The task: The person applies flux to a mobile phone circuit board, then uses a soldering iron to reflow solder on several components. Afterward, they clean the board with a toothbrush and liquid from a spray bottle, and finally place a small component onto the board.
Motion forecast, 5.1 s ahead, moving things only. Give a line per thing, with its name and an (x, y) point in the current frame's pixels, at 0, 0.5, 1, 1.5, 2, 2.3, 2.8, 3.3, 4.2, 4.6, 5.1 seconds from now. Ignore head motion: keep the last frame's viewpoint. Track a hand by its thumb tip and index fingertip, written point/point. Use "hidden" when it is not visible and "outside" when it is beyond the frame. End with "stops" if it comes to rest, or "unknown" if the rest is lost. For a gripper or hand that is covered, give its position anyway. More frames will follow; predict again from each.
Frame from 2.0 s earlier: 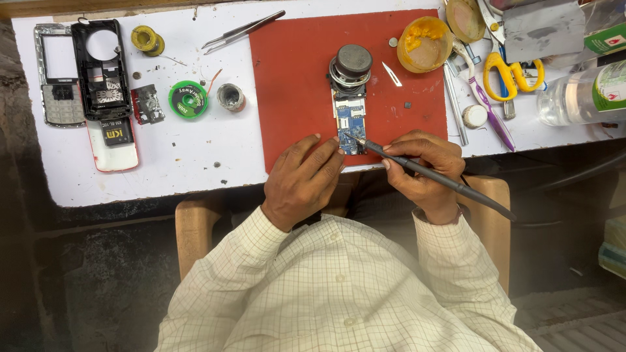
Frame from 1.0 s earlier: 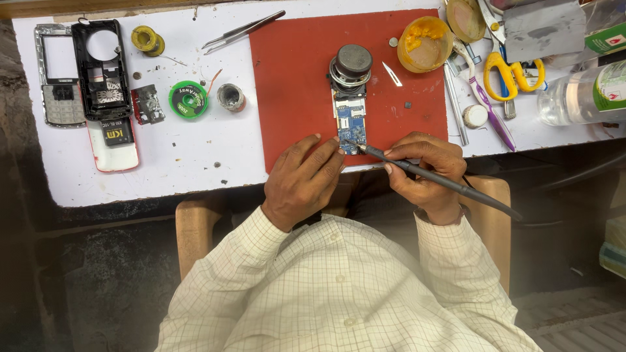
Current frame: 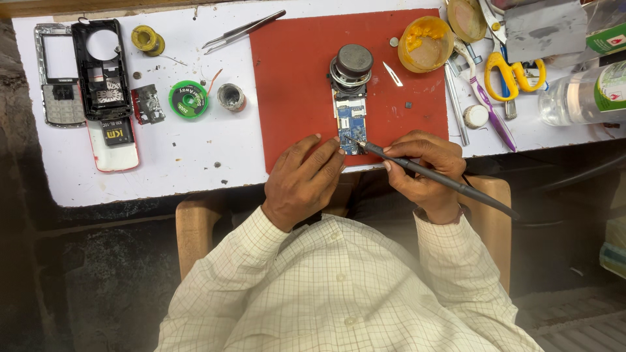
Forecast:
dark grey soldering iron: (426, 173) (425, 172) (428, 174) (428, 174) (434, 168) (438, 167) (433, 169) (431, 174) stops
left hand: (342, 162)/(341, 150) (343, 162)/(341, 150) (342, 162)/(340, 149) (342, 163)/(340, 150) (334, 141)/(317, 104) (350, 97)/(325, 15) (336, 153)/(329, 115) (339, 166)/(339, 153) stops
right hand: (387, 158)/(389, 147) (385, 158)/(389, 146) (387, 160)/(391, 148) (388, 162)/(391, 149) (392, 156)/(399, 145) (394, 157)/(402, 146) (394, 159)/(398, 147) (389, 164)/(392, 152) stops

